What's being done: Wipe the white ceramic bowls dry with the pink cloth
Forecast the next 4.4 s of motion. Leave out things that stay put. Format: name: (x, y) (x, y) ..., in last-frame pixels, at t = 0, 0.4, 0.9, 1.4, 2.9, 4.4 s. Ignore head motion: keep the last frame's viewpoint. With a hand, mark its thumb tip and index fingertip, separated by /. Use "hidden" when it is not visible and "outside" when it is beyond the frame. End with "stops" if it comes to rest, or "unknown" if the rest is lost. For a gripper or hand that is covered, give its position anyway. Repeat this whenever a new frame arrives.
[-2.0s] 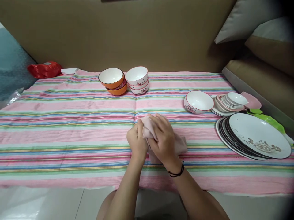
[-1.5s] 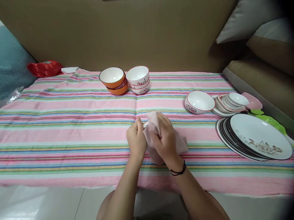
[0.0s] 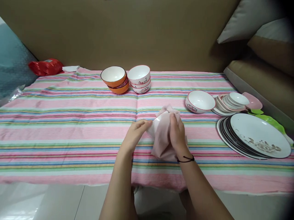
pink cloth: (164, 136) (160, 137) (158, 138) (165, 138) (165, 139) (162, 139)
white ceramic bowl with red rim: (159, 124) (153, 124) (151, 124) (159, 123) (157, 123) (156, 122)
left hand: (153, 121)/(152, 129) (152, 119)/(149, 128) (147, 117)/(145, 125) (151, 117)/(153, 121) (147, 136)/(150, 135) unknown
right hand: (172, 115)/(165, 111) (155, 124)/(156, 109) (158, 122)/(154, 111) (174, 112)/(164, 114) (171, 113)/(166, 114) (165, 112)/(159, 109)

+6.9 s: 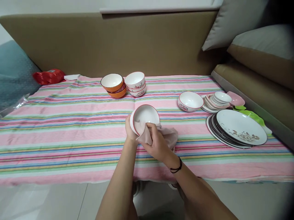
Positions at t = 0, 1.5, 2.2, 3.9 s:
pink cloth: (161, 134) (158, 139) (156, 143) (159, 140)
white ceramic bowl with red rim: (145, 120) (145, 124) (139, 122) (190, 99)
left hand: (131, 114)/(139, 114) (133, 117)/(138, 121) (130, 118)/(134, 118) (148, 123)/(150, 125)
right hand: (141, 140)/(141, 125) (145, 133)/(151, 144) (149, 128)/(155, 137) (195, 104)/(198, 98)

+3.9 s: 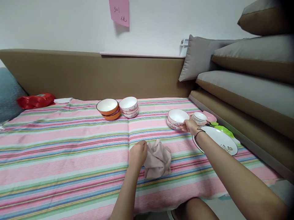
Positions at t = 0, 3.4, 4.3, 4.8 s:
white ceramic bowl with red rim: (129, 104) (129, 104) (129, 103) (141, 133)
left hand: (145, 144)/(147, 146) (144, 151)/(146, 153) (145, 151)/(149, 149) (130, 142)/(132, 142)
right hand: (183, 123)/(184, 118) (139, 119)/(136, 123) (129, 107)/(130, 108) (146, 141)/(142, 140)

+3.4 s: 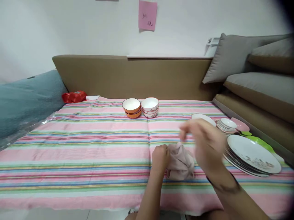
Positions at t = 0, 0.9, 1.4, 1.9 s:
white ceramic bowl with red rim: (150, 105) (150, 101) (163, 131) (161, 137)
left hand: (166, 149)/(167, 152) (168, 149)/(171, 148) (153, 139)/(153, 139) (160, 140)/(155, 144)
right hand: (174, 118)/(169, 121) (152, 106)/(152, 107) (169, 140)/(164, 139) (177, 144)/(176, 147)

